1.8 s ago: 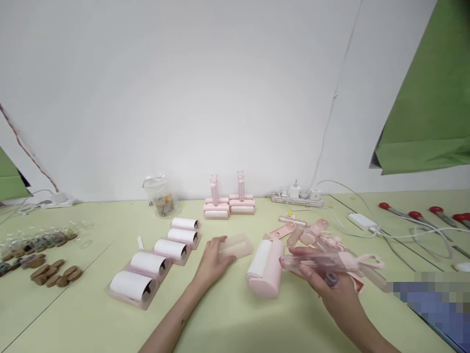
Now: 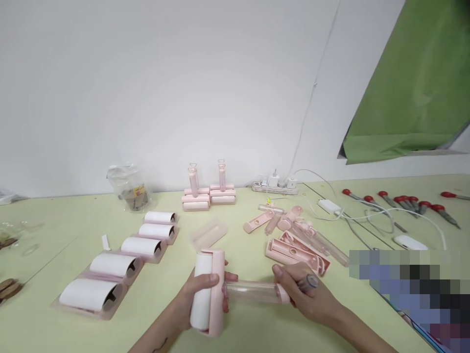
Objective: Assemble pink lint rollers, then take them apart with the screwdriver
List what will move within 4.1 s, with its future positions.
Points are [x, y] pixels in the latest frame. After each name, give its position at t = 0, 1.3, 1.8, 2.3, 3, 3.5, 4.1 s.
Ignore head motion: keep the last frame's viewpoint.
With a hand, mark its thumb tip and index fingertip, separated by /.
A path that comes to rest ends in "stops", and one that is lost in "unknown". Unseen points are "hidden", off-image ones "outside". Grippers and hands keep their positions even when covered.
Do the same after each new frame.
clear-handled screwdriver: hidden [258, 306] [279, 325] [274, 233] [278, 294] [277, 310] [282, 270]
pink lint roller frame: [217, 292] [232, 295] [243, 314] [223, 290] [229, 309] [233, 320] [258, 309]
white lint paper roll: [202, 291] [222, 291] [234, 305] [217, 283] [232, 291] [233, 291] [215, 274]
translucent roller handle: [251, 291] [249, 291] [262, 298] [271, 229] [258, 241] stops
left hand: [221, 276]/[225, 268] [234, 291]/[234, 282] [240, 301]/[246, 291] [225, 274]/[223, 266] [238, 288]/[232, 272] [241, 285]/[230, 272] [217, 257]/[211, 253]
right hand: [274, 266]/[294, 301] [238, 292]/[244, 285] [254, 292]/[265, 300] [266, 221]/[274, 231] [249, 285]/[241, 286] [250, 284]/[232, 274] [260, 258]/[255, 257]

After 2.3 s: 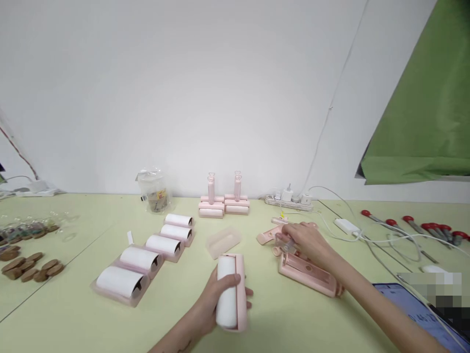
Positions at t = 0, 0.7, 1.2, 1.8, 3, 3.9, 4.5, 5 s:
clear-handled screwdriver: [289, 245] [296, 300] [293, 318] [298, 281] [295, 301] [302, 298] [299, 299] [294, 275]
pink lint roller frame: [241, 292] [248, 310] [253, 319] [283, 304] stops
white lint paper roll: [227, 292] [236, 303] [240, 302] [223, 282] [233, 300] [233, 303] stops
translucent roller handle: [286, 242] [274, 252] stops
left hand: [243, 277]/[239, 271] [255, 293]/[248, 278] [257, 291]/[246, 278] [234, 261]/[227, 257] [251, 283]/[245, 272] [251, 283]/[245, 266] [247, 280]/[245, 265] [247, 279]/[249, 270]
right hand: [282, 233]/[289, 243] [267, 289]/[259, 289] [267, 291]/[249, 278] [276, 267]/[271, 266] [267, 282]/[260, 292] [273, 277]/[268, 290] [271, 281]/[267, 296] [268, 267]/[267, 268]

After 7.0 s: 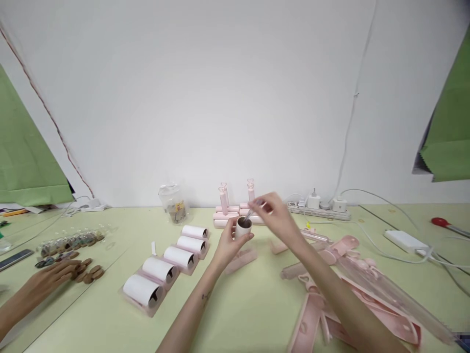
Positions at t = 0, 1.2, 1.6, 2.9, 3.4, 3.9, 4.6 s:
clear-handled screwdriver: [253, 211] [247, 218] hidden hidden hidden hidden [304, 309]
white lint paper roll: [243, 230] [124, 316] [120, 311] stops
translucent roller cover: [242, 260] [119, 338] [109, 325] stops
pink lint roller frame: [248, 210] [248, 210] [249, 214] [232, 300] [237, 310] [257, 332] [248, 321]
white lint paper roll: hidden hidden [251, 220] [223, 299] [226, 308] [245, 322] [236, 316]
translucent roller handle: [251, 196] [251, 196] [250, 200] [265, 296] [274, 321] outside [268, 322]
pink heart-shaped handle cap: [250, 183] [250, 183] [249, 188] [307, 301] hidden hidden hidden
left hand: [251, 232]/[245, 219] [120, 332]/[125, 287] [197, 311]/[193, 275] [235, 291]/[238, 287] [238, 299]/[243, 300] [250, 324]/[260, 347] [251, 314]/[252, 311]
right hand: [253, 204]/[256, 207] [244, 216]/[247, 215] [248, 201]/[251, 199] [293, 291]/[301, 310] unknown

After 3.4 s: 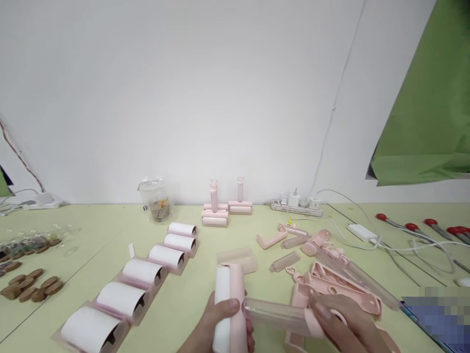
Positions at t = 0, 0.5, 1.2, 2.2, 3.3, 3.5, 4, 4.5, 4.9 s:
clear-handled screwdriver: hidden hidden [299, 299] hidden hidden [293, 330] [314, 318] [308, 313] [311, 303]
pink lint roller frame: [238, 309] [256, 328] [249, 318] [251, 319] [253, 316] [262, 309] [282, 300] [282, 306] [288, 315]
white lint paper roll: [222, 308] [240, 321] [233, 317] [235, 320] [238, 311] [249, 306] [272, 281] [275, 271] [283, 281]
translucent roller handle: [275, 315] outside [269, 317] [296, 260] hidden hidden hidden hidden hidden
left hand: [239, 298]/[241, 297] [249, 321]/[259, 342] [253, 311]/[250, 308] [254, 309]/[245, 292] [260, 311]/[249, 288] [266, 306]/[257, 290] [286, 285]/[275, 271] [286, 283]/[272, 272] [290, 288]/[279, 274]

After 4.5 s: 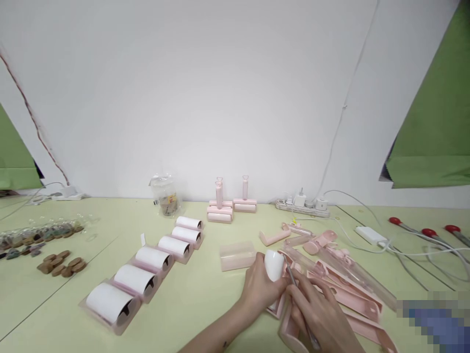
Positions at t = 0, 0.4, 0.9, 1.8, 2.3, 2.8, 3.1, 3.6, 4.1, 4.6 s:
clear-handled screwdriver: [303, 306] [307, 297] [317, 273] [267, 259] [271, 247] [275, 215] [260, 221] [321, 209] [309, 227] [269, 213]
white lint paper roll: [274, 266] [281, 275] [251, 260] [227, 252] [214, 246] [252, 226] [247, 230] [245, 249] [245, 249] [225, 244]
translucent roller cover: [237, 256] [237, 256] [237, 256] [237, 256] [237, 256] [237, 256] [237, 256] [237, 256] [247, 267] [219, 259]
left hand: [284, 277]/[271, 267] [288, 282]/[277, 269] [260, 265]/[252, 250] [235, 256]/[229, 252] [221, 251]/[213, 244] [260, 235]/[253, 219] [257, 236]/[247, 222] [251, 262]/[249, 237] [250, 258]/[247, 241] [230, 252]/[232, 235]
right hand: [299, 302]/[286, 294] [301, 287]/[291, 293] [305, 260]/[296, 270] [259, 245]/[255, 256] [270, 223]/[270, 242] [266, 203]/[274, 215] [245, 219]/[251, 224] [343, 187]/[328, 201] [321, 198]/[313, 217] [254, 210]/[254, 218]

